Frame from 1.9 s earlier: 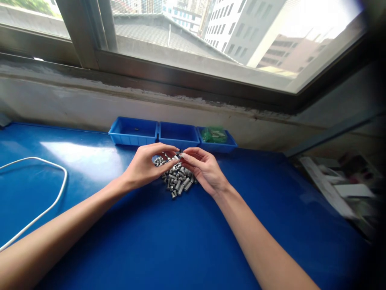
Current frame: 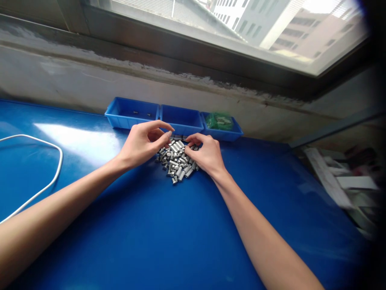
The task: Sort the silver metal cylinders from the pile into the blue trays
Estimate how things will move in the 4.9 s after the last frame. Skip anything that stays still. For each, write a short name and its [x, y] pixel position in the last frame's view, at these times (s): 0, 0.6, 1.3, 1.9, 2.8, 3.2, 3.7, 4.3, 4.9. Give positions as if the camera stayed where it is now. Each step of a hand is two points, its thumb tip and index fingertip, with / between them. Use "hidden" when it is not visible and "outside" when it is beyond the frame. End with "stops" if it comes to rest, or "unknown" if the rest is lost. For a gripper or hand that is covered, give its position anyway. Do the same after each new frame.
small silver metal cylinder: hidden [182, 141] [166, 126] hidden hidden hidden hidden hidden hidden
small silver metal cylinder: hidden hidden hidden [181, 153] [182, 140] [153, 117] hidden hidden hidden
left hand: [174, 135]/[175, 132] [177, 139]/[179, 130] [170, 129]/[167, 127] [163, 117]/[160, 120] [181, 148]/[184, 139] [159, 116]/[153, 115] [165, 120]/[161, 123] [171, 127]/[167, 127] [183, 147]/[184, 139]
right hand: [189, 147]/[185, 142] [184, 142]/[189, 135] [187, 141]/[188, 137] [183, 154]/[180, 151] [183, 142]/[187, 137] [191, 141]/[189, 139] [185, 151]/[181, 150] [183, 150]/[179, 145] [181, 143]/[184, 138]

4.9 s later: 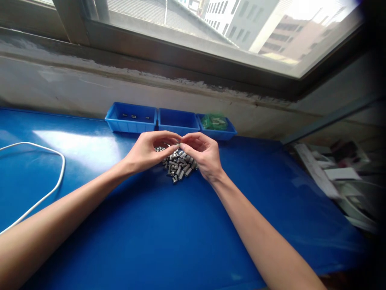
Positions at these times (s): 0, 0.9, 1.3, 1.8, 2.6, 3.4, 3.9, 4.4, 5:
small silver metal cylinder: hidden hidden [181, 143] [178, 144] [157, 123] hidden hidden hidden hidden
small silver metal cylinder: hidden hidden hidden hidden hidden [183, 147] [177, 145] [156, 121] hidden
left hand: [182, 148]/[183, 140] [164, 124]/[159, 124] [176, 138]/[173, 135] [180, 148]/[178, 144] [161, 121]/[157, 117] [181, 150]/[182, 142] [181, 148]/[177, 145] [161, 120]/[154, 119] [169, 128]/[165, 127]
right hand: [180, 144]/[183, 139] [184, 151]/[179, 150] [181, 145]/[182, 144] [180, 143]/[183, 141] [190, 160]/[183, 157] [183, 151]/[185, 145] [178, 147]/[182, 143] [183, 144]/[183, 142] [179, 159]/[175, 157]

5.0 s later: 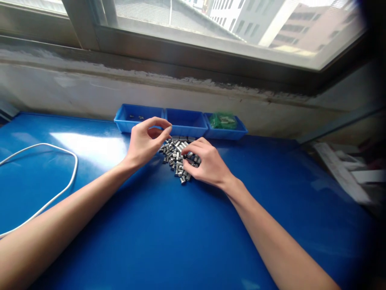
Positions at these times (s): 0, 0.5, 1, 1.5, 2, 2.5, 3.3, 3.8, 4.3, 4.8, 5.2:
small silver metal cylinder: hidden [181, 156] [186, 145] hidden hidden hidden hidden hidden hidden hidden hidden
small silver metal cylinder: hidden hidden hidden hidden hidden hidden [187, 145] [184, 141] [155, 120] hidden hidden
left hand: [176, 127]/[172, 127] [178, 139]/[177, 137] [187, 152]/[186, 145] [180, 146]/[180, 142] [178, 146]/[180, 143] [177, 147]/[180, 143] [177, 146]/[180, 143] [187, 150]/[182, 145] [161, 120]/[156, 120] [173, 128]/[170, 126] [180, 142]/[181, 135]
right hand: [187, 159]/[182, 157] [185, 158]/[182, 158] [187, 148]/[191, 144] [187, 151]/[187, 148] [188, 154]/[186, 152] [186, 154]/[181, 150] [191, 147]/[185, 146] [182, 140]/[186, 141] [188, 151]/[187, 151] [188, 151]/[183, 149] [185, 146]/[189, 140]

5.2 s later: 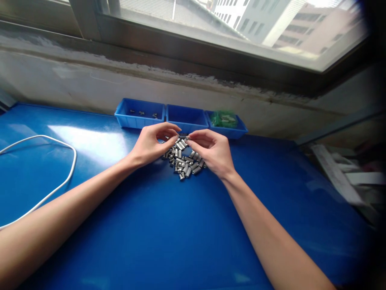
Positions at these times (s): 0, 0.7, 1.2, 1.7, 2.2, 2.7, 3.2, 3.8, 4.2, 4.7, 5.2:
small silver metal cylinder: [187, 139] [187, 139] [155, 116] hidden hidden hidden hidden hidden hidden hidden hidden
small silver metal cylinder: hidden hidden hidden hidden [185, 150] [187, 141] [186, 140] [163, 118] hidden hidden hidden
left hand: [181, 138]/[182, 132] [187, 145]/[179, 140] [153, 105]/[148, 109] [174, 117]/[169, 119] [179, 123]/[174, 124] [189, 145]/[191, 139] [188, 146]/[185, 142] [171, 120]/[162, 120] [173, 121]/[162, 121] [186, 173]/[183, 149] [184, 155]/[182, 148]
right hand: [186, 142]/[189, 137] [192, 138]/[191, 138] [198, 148]/[195, 148] [187, 159]/[182, 156] [187, 153]/[184, 149] [187, 141]/[194, 139] [188, 139]/[194, 138] [190, 140]/[194, 140] [191, 152]/[193, 150] [199, 171]/[195, 160] [195, 158]/[191, 154]

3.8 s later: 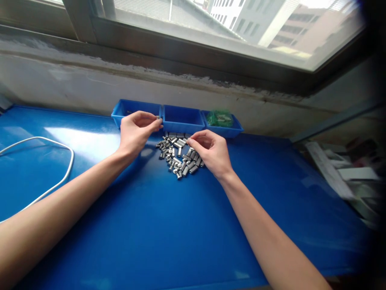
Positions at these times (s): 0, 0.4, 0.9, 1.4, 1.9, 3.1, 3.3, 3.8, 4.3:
left hand: [167, 120]/[158, 120] [169, 121]/[158, 122] [183, 172]/[180, 149] [181, 155]/[179, 148] [173, 137]/[173, 138] [156, 111]/[151, 112] [170, 125]/[165, 126] [175, 137]/[172, 137] [175, 137]/[173, 137]
right hand: [186, 140]/[190, 140] [188, 151]/[190, 149] [195, 170]/[191, 159] [192, 157]/[188, 153] [185, 153]/[181, 153] [185, 167]/[182, 166] [186, 159]/[183, 159] [183, 156]/[175, 157] [181, 153]/[176, 153]

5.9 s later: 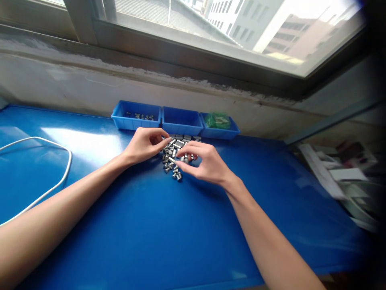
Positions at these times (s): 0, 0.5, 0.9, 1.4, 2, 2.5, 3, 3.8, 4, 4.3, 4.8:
small silver metal cylinder: hidden hidden [174, 162] [177, 153] [176, 150] [152, 117] hidden hidden hidden hidden hidden
small silver metal cylinder: hidden hidden hidden hidden hidden hidden hidden [179, 144] [176, 146] [172, 145] [149, 116]
left hand: [173, 140]/[169, 141] [166, 138]/[164, 138] [166, 141]/[166, 141] [165, 138]/[167, 137] [172, 154]/[178, 149] [157, 119]/[153, 120] [165, 134]/[164, 130] [170, 151]/[178, 139] [171, 152]/[178, 144] [169, 147]/[172, 145] [155, 119]/[152, 117]
right hand: [178, 163]/[177, 159] [178, 166]/[174, 167] [179, 163]/[174, 166] [176, 157]/[177, 154] [175, 152]/[180, 150] [183, 159]/[180, 158] [184, 164]/[182, 165] [176, 146]/[183, 144] [173, 148]/[180, 147] [172, 148]/[174, 145] [179, 151]/[175, 149]

